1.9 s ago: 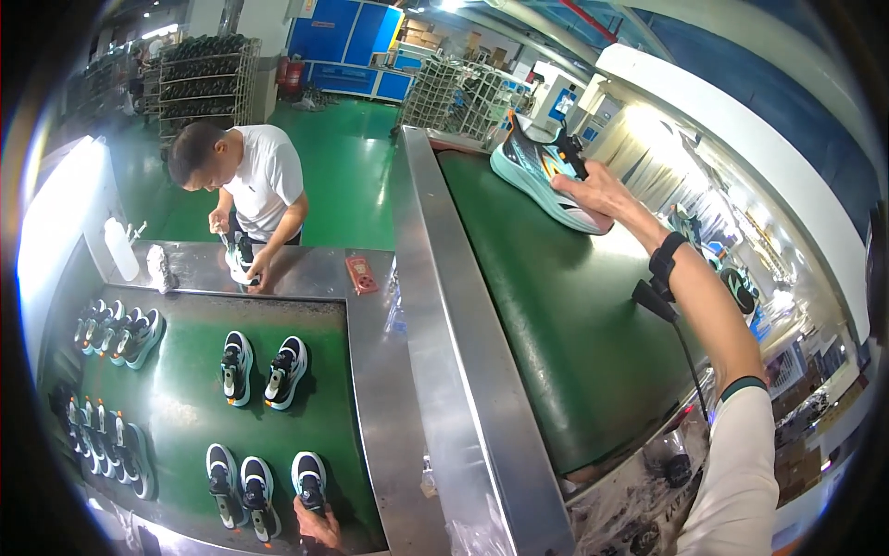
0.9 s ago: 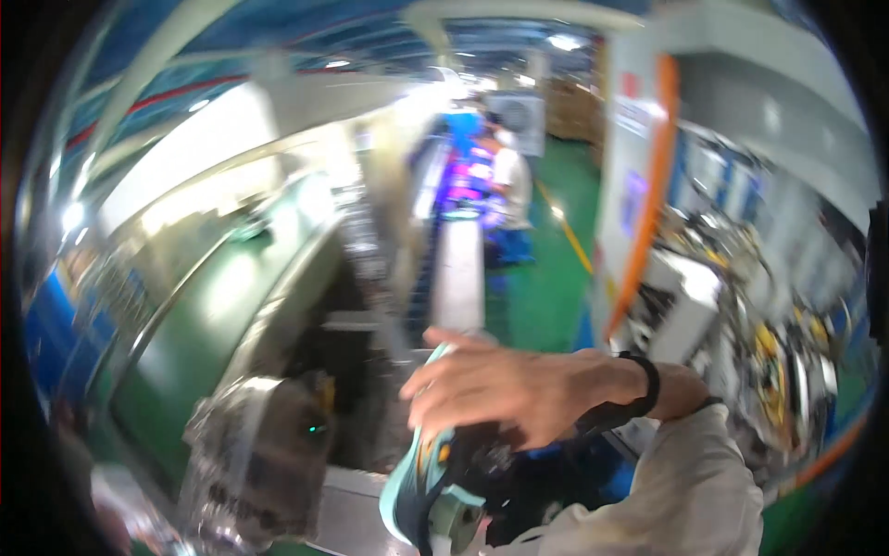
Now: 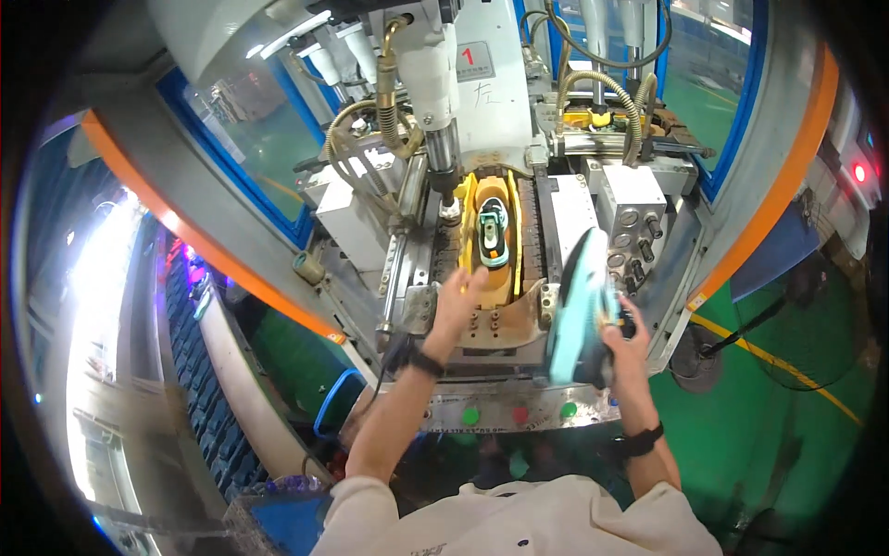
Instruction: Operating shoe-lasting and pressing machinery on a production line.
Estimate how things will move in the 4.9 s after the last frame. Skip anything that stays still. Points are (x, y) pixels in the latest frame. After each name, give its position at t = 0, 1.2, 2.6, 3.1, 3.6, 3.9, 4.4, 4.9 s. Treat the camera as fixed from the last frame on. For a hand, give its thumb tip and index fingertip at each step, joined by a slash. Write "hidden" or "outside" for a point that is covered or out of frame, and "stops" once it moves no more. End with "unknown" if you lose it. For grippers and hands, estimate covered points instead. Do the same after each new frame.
black and mint sneaker: (586, 309) (491, 234) (447, 280) (447, 280) hidden hidden hidden hidden
black and mint sneaker: (492, 231) (357, 452) outside outside stops
left hand: (480, 274)/(471, 273) (366, 495)/(364, 486) outside outside outside unknown
right hand: (602, 330)/(614, 299) (491, 221)/(501, 199) (458, 386)/(456, 379) (471, 379)/(469, 372) (288, 396)/(283, 394) (254, 512)/(249, 513) (260, 535)/(257, 533) (258, 535)/(256, 532)

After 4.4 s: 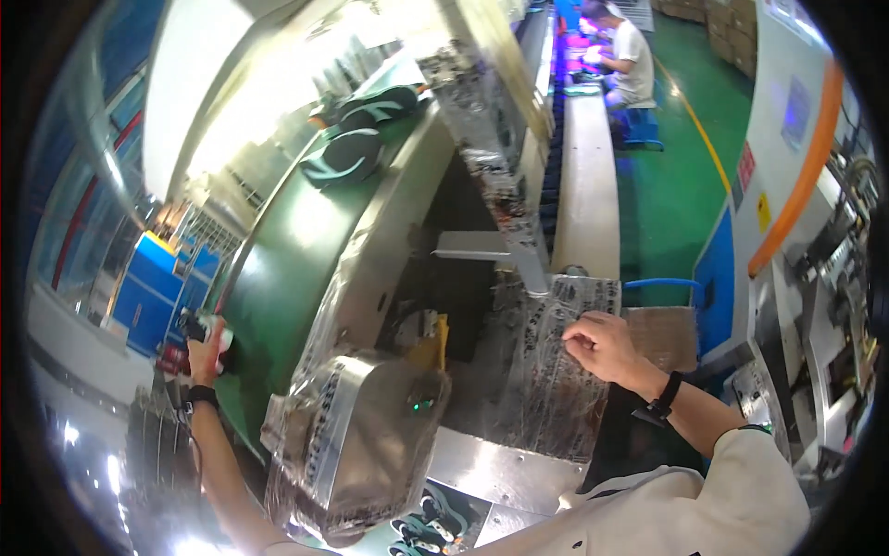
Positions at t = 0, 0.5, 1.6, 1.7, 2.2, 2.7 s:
black and mint sneaker: (203, 342) (269, 277) (547, 364) (548, 370) (527, 336) (692, 384)
left hand: (218, 324)/(209, 340) (261, 339)/(232, 278) (547, 389)/(506, 354) (551, 391)/(511, 353) (533, 383)/(493, 357) (674, 413)/(658, 377)
right hand: (568, 341)/(572, 337) (564, 338)/(570, 335) (592, 374)/(574, 313) (572, 381)/(543, 338) (560, 350)/(547, 310) (700, 416)/(716, 365)

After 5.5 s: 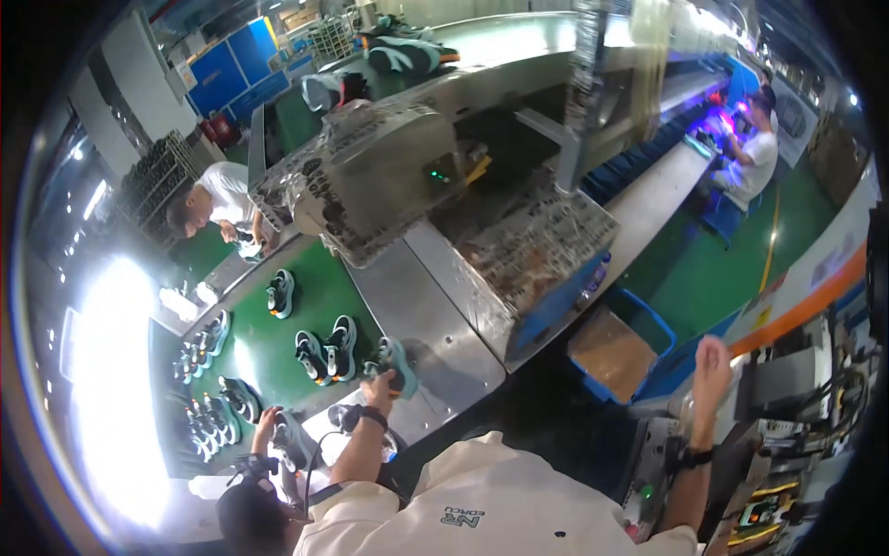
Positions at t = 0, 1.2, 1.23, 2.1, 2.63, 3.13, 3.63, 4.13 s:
black and mint sneaker: (331, 92) (392, 78) (401, 74) (641, 234) (708, 537) outside (743, 539) (764, 502)
black and mint sneaker: hidden hidden hidden hidden (759, 552) (764, 516) (793, 517) (688, 414)
left hand: (395, 369)/(387, 367) (362, 333)/(341, 335) (365, 324)/(345, 325) (646, 243)/(653, 239) (744, 502)/(737, 495) (738, 516)/(750, 495) (724, 500)/(726, 495) (610, 422)/(615, 412)
right hand: (704, 350)/(707, 346) (429, 43)/(444, 43) (429, 42)/(444, 43) (704, 237)/(759, 209) outside unknown

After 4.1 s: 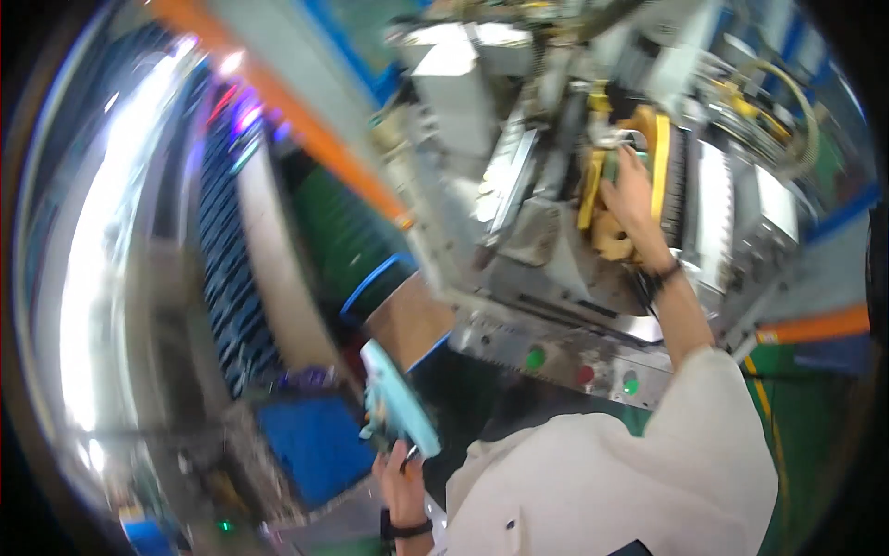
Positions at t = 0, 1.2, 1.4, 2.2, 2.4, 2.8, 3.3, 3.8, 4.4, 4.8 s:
black and mint sneaker: (397, 403) outside outside outside stops
black and mint sneaker: hidden outside outside (163, 548) (151, 549) (202, 475) (556, 350) (766, 345) (692, 180) (625, 166)
black and mint sneaker: hidden hidden hidden hidden hidden hidden (710, 248) (639, 159) (624, 243) (396, 368)
left hand: (414, 449)/(407, 438) (367, 552)/(375, 551) outside (369, 505)/(368, 503) (337, 517)/(335, 511) (220, 493)/(222, 455) (529, 402)/(509, 338) (637, 177)/(605, 164) (593, 280)/(595, 274) (399, 415)/(389, 395)
right hand: (602, 180)/(616, 156) (158, 495)/(155, 513) (168, 527)/(175, 550) (165, 553)/(146, 541) unknown

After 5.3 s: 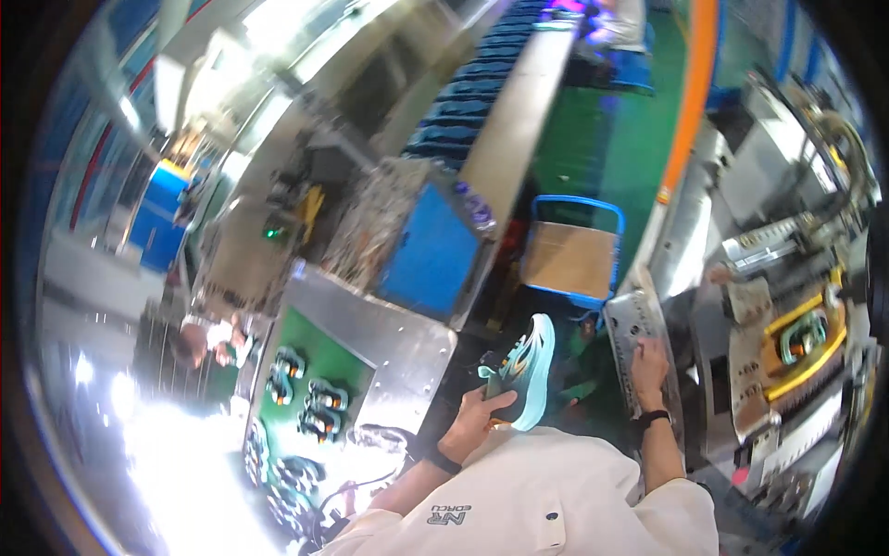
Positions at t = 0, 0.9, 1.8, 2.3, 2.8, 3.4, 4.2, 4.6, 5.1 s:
black and mint sneaker: hidden hidden hidden hidden hidden hidden (812, 359) (804, 328) (752, 331)
black and mint sneaker: (521, 373) (347, 380) (338, 374) (332, 372) (331, 382) stops
black and mint sneaker: (204, 175) (204, 175) (204, 192) (219, 139) (271, 30) (607, 279) (739, 521) (726, 549) (812, 368)
left hand: (512, 391)/(518, 387) (362, 382)/(355, 391) (360, 381)/(344, 387) (351, 373)/(339, 382) (351, 365)/(324, 362) (559, 358)/(581, 250) (786, 362)/(784, 330) (790, 347)/(793, 315) (709, 338)/(718, 324)
right hand: (639, 348)/(641, 341) (221, 150)/(195, 152) (187, 190)/(177, 179) unknown

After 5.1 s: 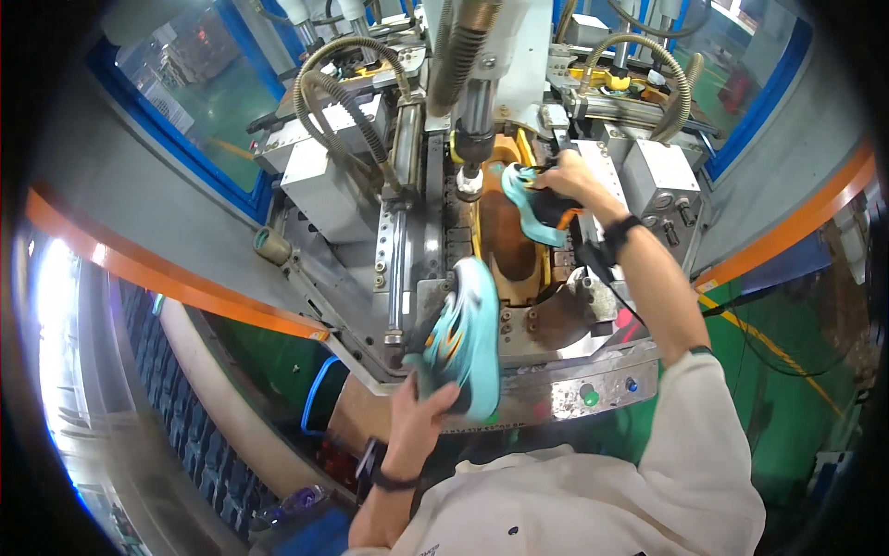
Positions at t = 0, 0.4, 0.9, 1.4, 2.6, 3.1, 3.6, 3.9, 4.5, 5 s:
black and mint sneaker: (458, 341) (366, 492) (448, 527) outside hidden hidden hidden hidden hidden hidden
black and mint sneaker: (539, 203) (501, 198) (509, 249) (509, 249) hidden hidden hidden hidden hidden hidden
left hand: (452, 388)/(444, 361) (383, 524)/(371, 518) (460, 540)/(460, 531) outside unknown
right hand: (537, 182)/(557, 170) (497, 190)/(510, 170) (469, 395)/(465, 390) (441, 369)/(429, 359) (247, 529)/(251, 518) (264, 555)/(264, 548) (271, 555)/(266, 551) outside/(266, 554) outside outside

